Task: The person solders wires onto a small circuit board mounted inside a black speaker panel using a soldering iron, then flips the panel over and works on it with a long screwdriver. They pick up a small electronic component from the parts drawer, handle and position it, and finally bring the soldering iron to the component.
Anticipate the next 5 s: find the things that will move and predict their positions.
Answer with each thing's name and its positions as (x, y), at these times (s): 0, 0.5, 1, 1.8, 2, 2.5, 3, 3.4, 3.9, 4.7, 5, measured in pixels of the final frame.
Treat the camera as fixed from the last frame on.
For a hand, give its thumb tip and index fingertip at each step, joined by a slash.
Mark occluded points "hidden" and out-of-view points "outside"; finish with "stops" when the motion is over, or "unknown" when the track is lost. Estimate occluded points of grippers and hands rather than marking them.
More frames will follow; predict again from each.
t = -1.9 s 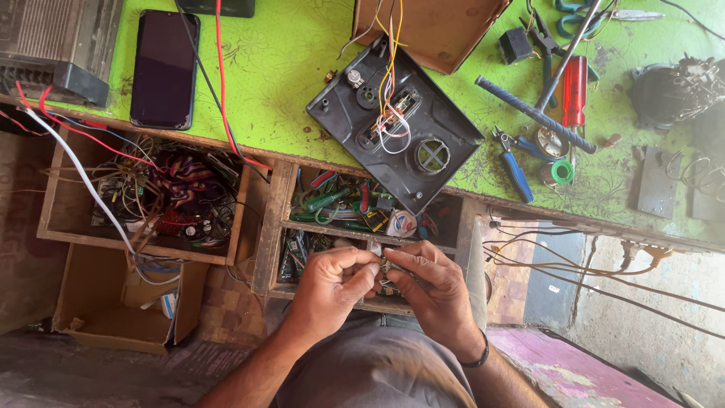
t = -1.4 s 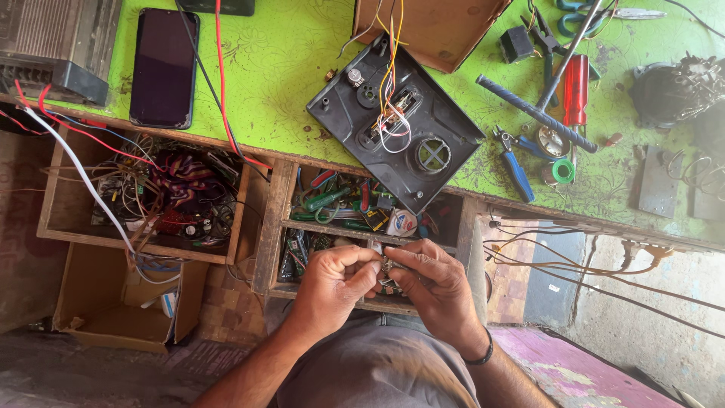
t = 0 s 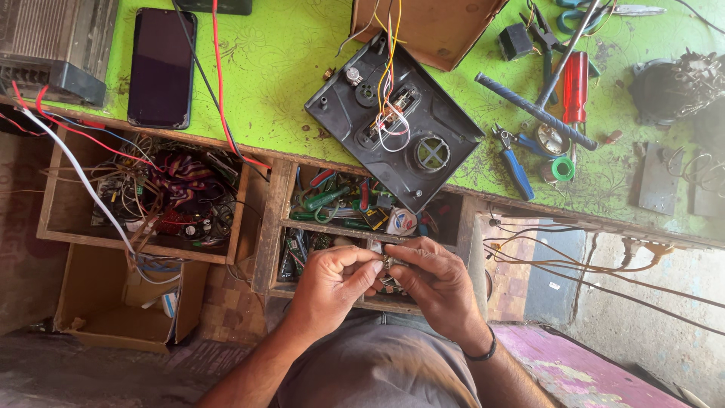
small metal potentiometer: (385, 262) (386, 265) (389, 265) (386, 262) (383, 261) (380, 263) (383, 260) (359, 258) (353, 273) stops
looped white wire: (394, 130) (394, 130) (394, 130) (394, 130) (394, 130) (394, 130) (394, 130) (394, 130) (398, 125) (407, 116) (407, 116)
left hand: (378, 265)/(384, 264) (380, 270)/(385, 267) (382, 268)/(386, 266) (378, 264)/(385, 265) (376, 264)/(381, 265) (375, 266)/(378, 270) (382, 270)/(381, 265) (351, 257)/(358, 254) (344, 274)/(351, 269) (351, 270)/(354, 263) (351, 270)/(353, 262)
right hand: (391, 275)/(387, 250) (392, 278)/(387, 253) (392, 276)/(388, 252) (390, 272)/(384, 249) (387, 271)/(382, 249) (384, 273)/(379, 250) (386, 270)/(382, 246) (405, 201)/(410, 179) (395, 120)/(397, 102) (405, 108)/(403, 98) (405, 110)/(405, 103)

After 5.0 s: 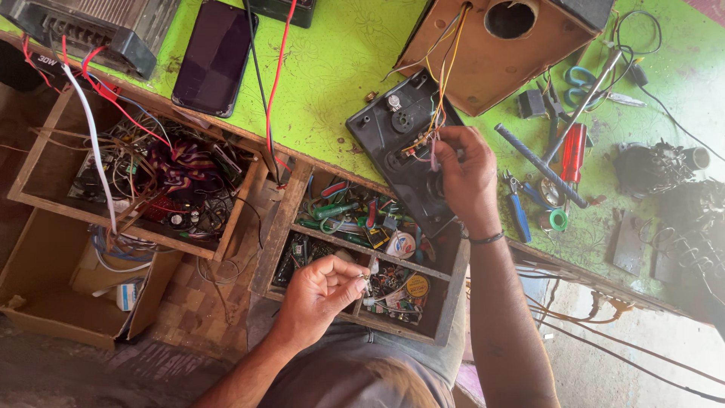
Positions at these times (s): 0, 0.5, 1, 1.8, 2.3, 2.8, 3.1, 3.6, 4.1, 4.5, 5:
small metal potentiometer: (366, 283) (367, 283) (366, 285) (370, 273) (359, 208) (381, 254) (401, 279) stops
left hand: (361, 285)/(364, 277) (361, 284)/(363, 277) (360, 285)/(363, 279) (365, 274)/(367, 266) (355, 219)/(354, 207) (380, 265)/(384, 243) (400, 291)/(401, 269) (402, 296)/(400, 275) (406, 295)/(405, 273) (405, 300)/(405, 276) (401, 294)/(406, 274)
right hand: (436, 145)/(437, 138) (421, 154)/(427, 140) (427, 151)/(427, 140) (427, 152)/(428, 142) (426, 140)/(426, 132) (439, 230)/(438, 220) (416, 281)/(413, 272) (411, 289)/(409, 283) (414, 285)/(409, 276) (413, 283)/(410, 278) (415, 283)/(414, 282)

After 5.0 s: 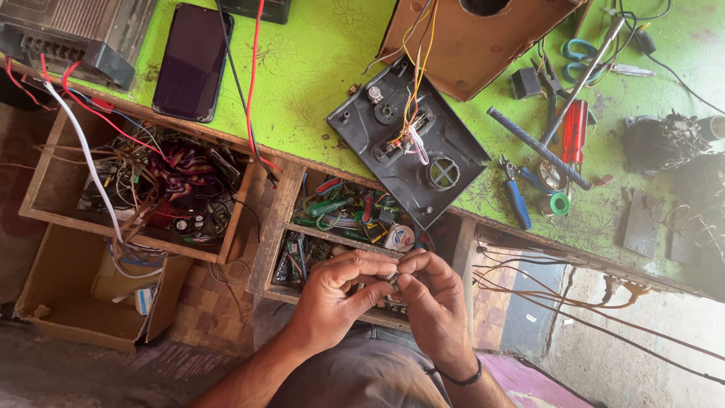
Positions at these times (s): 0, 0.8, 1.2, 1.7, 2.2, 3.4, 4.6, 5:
small metal potentiometer: (392, 279) (387, 283) (387, 286) (391, 290) (393, 285) (385, 281) (386, 292) (386, 295)
left hand: (389, 290)/(392, 270) (383, 292)/(390, 272) (381, 296)/(389, 275) (387, 298)/(395, 279) (391, 301)/(391, 285) (382, 292)/(388, 267) (381, 302)/(384, 254) (382, 305)/(394, 266)
right hand: (404, 279)/(403, 277) (398, 281)/(397, 282) (398, 284)/(398, 286) (405, 286)/(402, 284) (407, 290)/(402, 287) (401, 286)/(394, 282) (402, 297)/(398, 295) (401, 301)/(398, 299)

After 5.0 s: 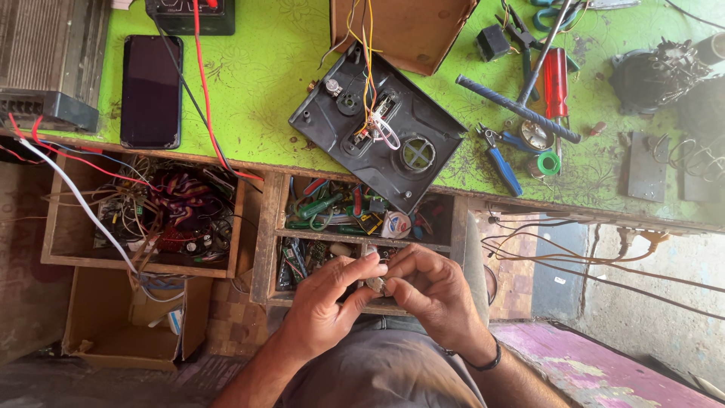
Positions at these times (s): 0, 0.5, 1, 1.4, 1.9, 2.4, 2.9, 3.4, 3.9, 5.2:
small metal potentiometer: (375, 283) (384, 277) (385, 243) (396, 235) (402, 221) (422, 178) (418, 162) (410, 201) (389, 145) (436, 198)
wooden parts drawer with compartments: (362, 241) (362, 241) (362, 241) (362, 241) (362, 241) (362, 241) (362, 241) (362, 241) (362, 241) (388, 191)
left hand: (374, 293)/(375, 254) (382, 286)/(388, 249) (386, 254)/(383, 214) (394, 243)/(400, 210) (398, 230)/(405, 192) (415, 192)/(417, 150) (414, 178)/(420, 137) (409, 210)/(413, 175) (388, 156)/(387, 130) (435, 207)/(437, 185)
right hand: (391, 286)/(390, 285) (399, 276)/(398, 277) (402, 247)/(396, 243) (410, 240)/(407, 231) (415, 225)/(413, 217) (436, 180)/(430, 177) (432, 171)/(426, 168) (423, 198)/(416, 198) (428, 172)/(434, 153) (423, 248)/(423, 241)

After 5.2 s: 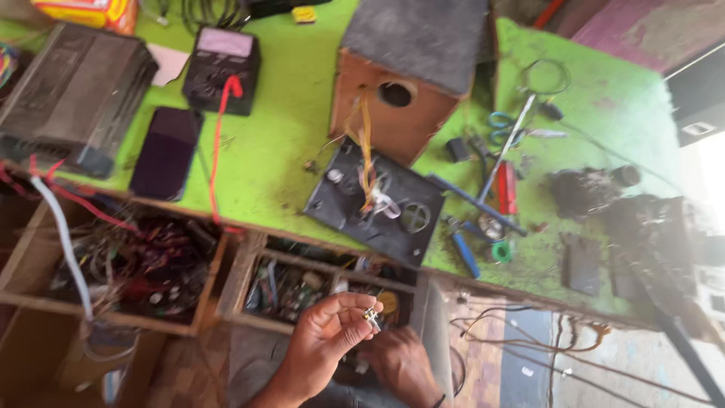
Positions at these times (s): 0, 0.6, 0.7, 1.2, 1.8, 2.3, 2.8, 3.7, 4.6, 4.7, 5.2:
small metal potentiometer: (370, 316) (341, 306) (376, 297) (417, 344) (329, 321) (341, 317) (364, 320) (344, 316) (346, 326) stops
green solder spool: (501, 250) (501, 250) (501, 250) (501, 250) (501, 250) (500, 243) (499, 237) (532, 262) (517, 212) (511, 213) (527, 211)
left hand: (367, 327)/(373, 302) (339, 318)/(344, 295) (373, 308)/(377, 288) (412, 358)/(418, 335) (324, 327)/(332, 307) (341, 327)/(346, 306) (361, 332)/(366, 307) (336, 326)/(347, 308) (340, 335)/(349, 318) stops
right hand: (363, 358)/(364, 350) (366, 355)/(369, 345) (368, 354)/(369, 343) (379, 358)/(377, 350) (454, 306)/(473, 291) (468, 223)/(512, 209) (475, 230)/(506, 215) (523, 260)/(542, 250) (507, 216)/(525, 203) (505, 216)/(520, 202) (521, 212)/(542, 194)

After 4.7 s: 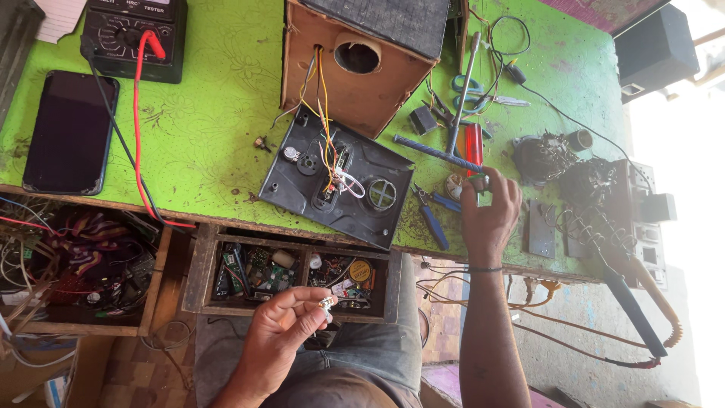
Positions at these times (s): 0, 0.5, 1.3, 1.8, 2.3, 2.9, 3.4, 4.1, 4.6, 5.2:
small metal potentiometer: (326, 304) (327, 303) (306, 308) (314, 305) (322, 311) (324, 309) (323, 308) (339, 306) (336, 314) (336, 316)
green solder spool: (479, 182) (494, 180) (462, 228) stops
blue-handled soldering iron: (618, 287) (618, 287) (618, 287) (677, 339) (559, 305) (544, 294) (540, 291) (461, 338) (447, 348) (442, 352)
left hand: (320, 313)/(328, 295) (321, 313)/(328, 295) (301, 317)/(309, 297) (310, 317)/(316, 294) (317, 323)/(322, 302) (320, 319)/(323, 298) (318, 321)/(322, 299) (335, 324)/(337, 300) (332, 333)/(334, 310) (331, 336)/(333, 312)
right hand: (472, 185)/(486, 170) (486, 180)/(506, 162) (620, 311)/(587, 306) (687, 363)/(685, 360) (584, 301)/(566, 304) (568, 291)/(553, 293) (567, 289)/(557, 290) (553, 352)/(534, 341) (522, 348)/(509, 334) (519, 349)/(505, 337)

